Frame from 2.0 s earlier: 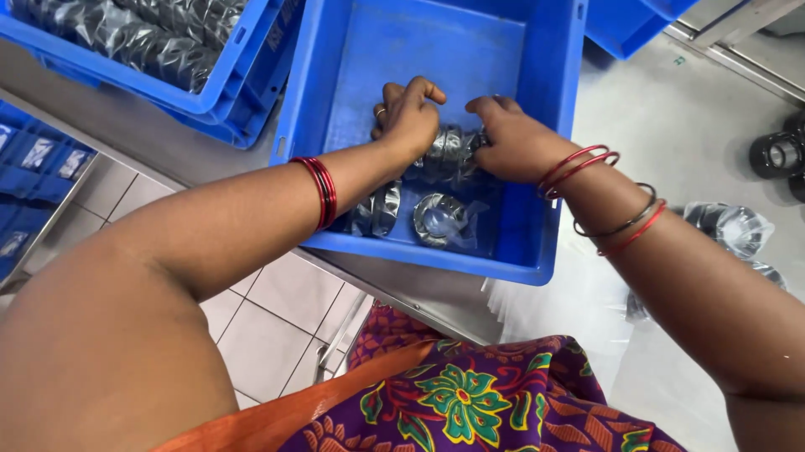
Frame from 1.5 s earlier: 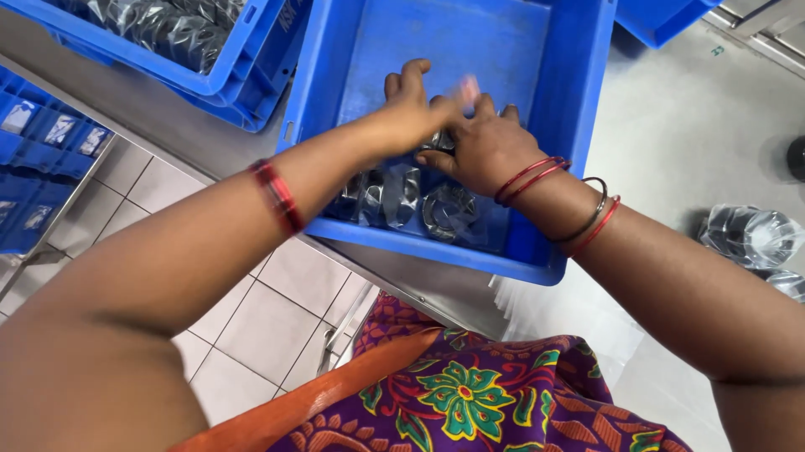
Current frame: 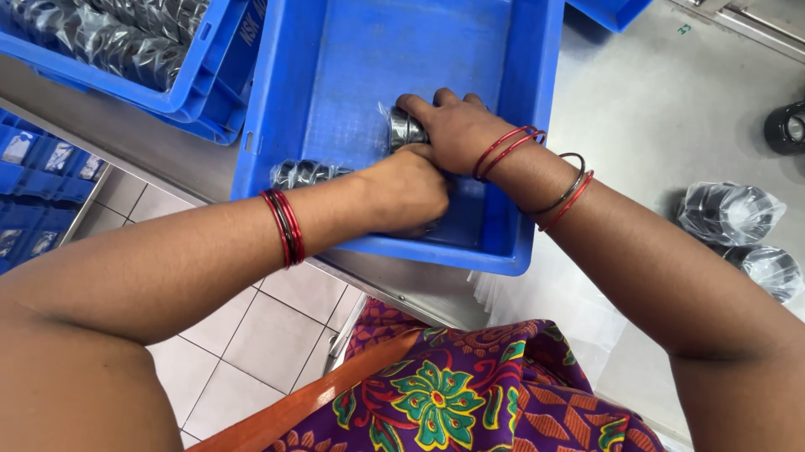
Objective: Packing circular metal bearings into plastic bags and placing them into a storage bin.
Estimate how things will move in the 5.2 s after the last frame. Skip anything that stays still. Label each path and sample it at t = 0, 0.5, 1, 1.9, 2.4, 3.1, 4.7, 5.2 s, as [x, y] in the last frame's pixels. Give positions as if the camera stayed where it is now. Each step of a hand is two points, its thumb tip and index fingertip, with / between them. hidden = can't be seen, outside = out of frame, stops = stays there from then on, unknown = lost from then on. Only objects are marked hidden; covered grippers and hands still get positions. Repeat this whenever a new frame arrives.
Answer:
stack of bagged bearings: [413, 129] [413, 127] [415, 123] [412, 180] [430, 195] [454, 217] hidden hidden
left hand: [426, 214]/[424, 204] [437, 214]/[444, 216] [411, 209]/[412, 210] [393, 227]/[414, 132] [459, 260]/[473, 207] [465, 255]/[474, 201] [279, 104]/[263, 37] [651, 164]/[757, 136]
right hand: [410, 154]/[400, 102] [403, 159]/[400, 100] [406, 150]/[405, 99] [408, 210]/[408, 153] [416, 160]/[454, 114] [644, 310]/[702, 272] [367, 233]/[355, 182] [713, 271]/[793, 239]

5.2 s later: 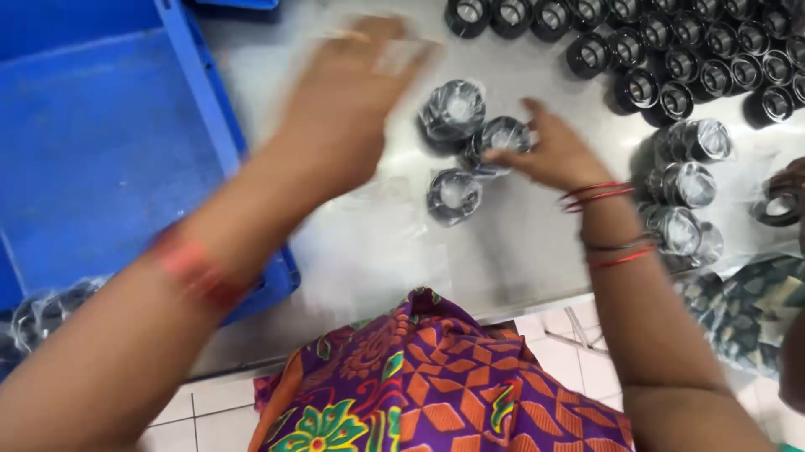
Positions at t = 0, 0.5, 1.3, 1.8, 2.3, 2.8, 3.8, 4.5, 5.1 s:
stack of bagged bearings: [453, 113] [445, 107] [96, 213] [70, 218] [38, 225] [0, 233] hidden hidden hidden
stack of bagged bearings: [498, 144] [493, 110] [104, 217] [87, 216] [70, 214] [52, 213] hidden hidden hidden
stack of bagged bearings: [679, 185] [679, 185] [679, 185] [679, 185] [679, 185] [679, 185] [679, 185] [679, 185] [657, 207]
stack of bagged bearings: [667, 230] [667, 230] [667, 230] [667, 230] [667, 230] hidden hidden [683, 202] [710, 215]
left hand: [362, 114]/[412, 49] [446, 128]/[449, 81] [29, 162]/[75, 169] [87, 204]/[90, 193] [23, 257]/[10, 206] [17, 240]/[34, 161] [70, 207]/[61, 190] [526, 122]/[550, 115] [617, 211]/[669, 190]
right hand: [490, 159]/[527, 98] [471, 145]/[486, 94] [93, 153]/[89, 154] [53, 206]/[55, 202] [330, 183]/[318, 142] [92, 230]/[42, 148] [87, 215]/[25, 137] [609, 215]/[685, 191] [607, 232]/[685, 194]

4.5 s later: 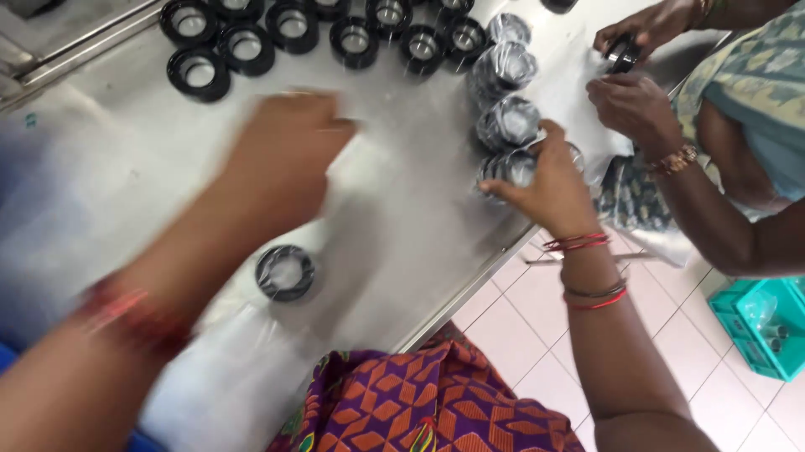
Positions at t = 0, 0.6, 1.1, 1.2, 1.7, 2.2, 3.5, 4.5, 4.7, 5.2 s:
stack of bagged bearings: [508, 123] [524, 153] [472, 161] [453, 157] [417, 162] [417, 162] [417, 162] [417, 162] [417, 162] [365, 176]
stack of bagged bearings: [509, 173] [536, 181] [414, 302] [387, 340] outside outside hidden [438, 205] [432, 209] [420, 194]
left hand: [321, 162]/[341, 141] [499, 168]/[536, 124] [460, 158]/[473, 123] [442, 159]/[452, 122] [125, 257]/[133, 251] outside outside [40, 315]/[37, 223] [331, 191]/[364, 133] [383, 203]/[365, 156]
right hand: [484, 186]/[547, 121] [492, 202]/[548, 125] [448, 217]/[466, 137] [434, 217]/[447, 137] [443, 175]/[461, 116] outside outside [427, 231]/[463, 128] [426, 220]/[457, 127] [416, 217]/[418, 163]

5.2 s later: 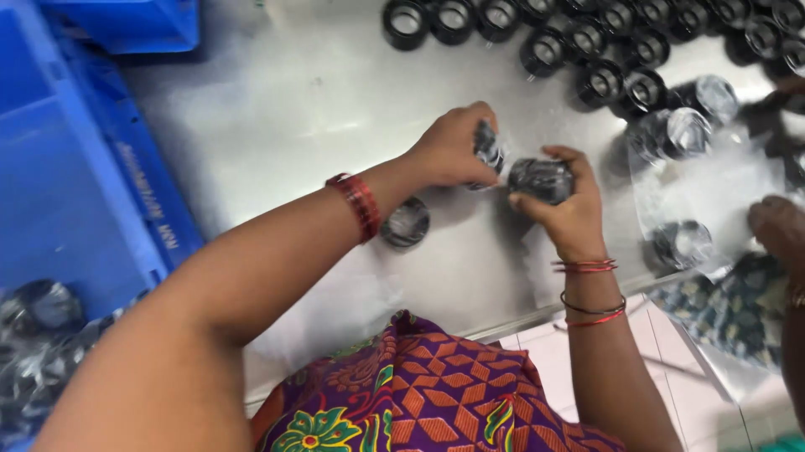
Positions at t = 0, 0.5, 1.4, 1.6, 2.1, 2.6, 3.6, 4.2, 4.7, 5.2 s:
bagged black bearing: [405, 222] [405, 222] [405, 222] [405, 222] [410, 202] [415, 179] hidden hidden hidden hidden
stack of bagged bearings: [485, 148] [109, 167] [108, 268] [155, 262] hidden hidden [45, 272] stops
stack of bagged bearings: [541, 180] outside [155, 241] [183, 237] [168, 215] [170, 233] [103, 250] stops
black ring bearing: [406, 23] [406, 23] [406, 23] [406, 23] [406, 23] [406, 23] [406, 23] [406, 23] [434, 27] [392, 101]
black ring bearing: outside outside outside outside outside outside outside outside outside [400, 19]
left hand: [490, 179]/[495, 131] outside/[89, 103] [123, 227]/[166, 163] [212, 274]/[200, 183] [209, 243]/[183, 181] [214, 256]/[205, 194] outside [33, 244]/[14, 264] [209, 302]/[207, 264] [367, 317]/[373, 287]
right hand: [511, 207]/[538, 160] [139, 243]/[119, 56] [142, 179]/[158, 175] [131, 176]/[191, 149] [349, 212]/[317, 149] [418, 195]/[420, 152] [62, 250]/[33, 200] [113, 330]/[34, 270] [415, 45]/outside [356, 34]/outside

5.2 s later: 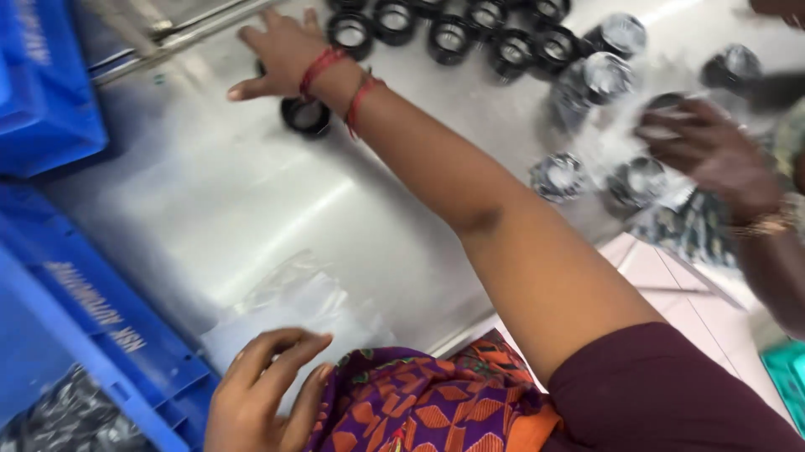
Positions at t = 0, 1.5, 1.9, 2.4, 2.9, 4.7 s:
black ring bearing: [270, 68] [259, 117] stops
stack of bagged bearings: [591, 85] [406, 155] [339, 205] outside [42, 335] hidden
stack of bagged bearings: [558, 177] [460, 146] [349, 220] outside outside hidden
left hand: [327, 367]/[321, 338] [411, 188]/[418, 155] [353, 228]/[316, 185] outside outside [245, 184]/[225, 142]
right hand: [238, 97]/[248, 28] [472, 163]/[461, 116] [376, 232]/[360, 163] outside outside [582, 57]/[601, 41]

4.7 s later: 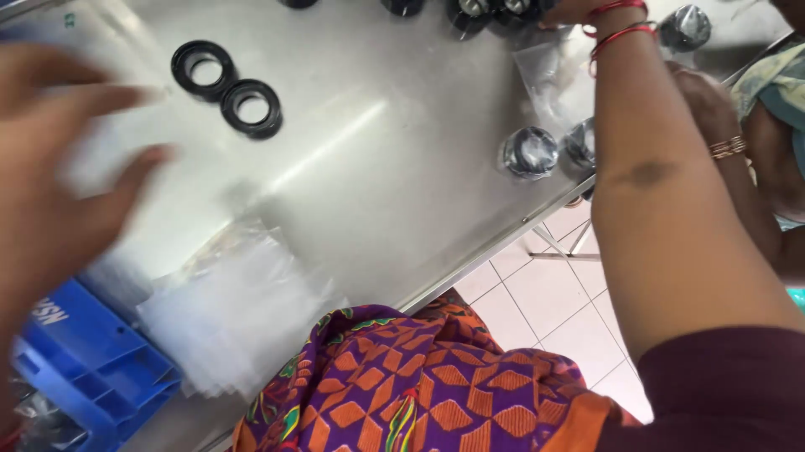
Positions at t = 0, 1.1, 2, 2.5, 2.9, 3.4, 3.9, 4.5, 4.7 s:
stack of bagged bearings: hidden [397, 143] [304, 174] [316, 173] [302, 177] [330, 187] [234, 182] outside [14, 299]
stack of bagged bearings: [582, 146] [568, 88] [332, 164] [349, 197] [368, 195] [351, 183] [120, 265] outside outside
left hand: [163, 149]/[134, 98] [389, 167]/[397, 117] [316, 203]/[270, 164] [322, 197]/[271, 166] [315, 198]/[269, 161] [337, 212]/[304, 167] [174, 246]/[133, 212] outside outside
right hand: [542, 28]/[560, 12] [560, 116]/[557, 72] [348, 185]/[325, 143] [378, 213]/[339, 174] [383, 219]/[352, 175] [351, 213]/[345, 157] [190, 258]/[162, 176] outside outside

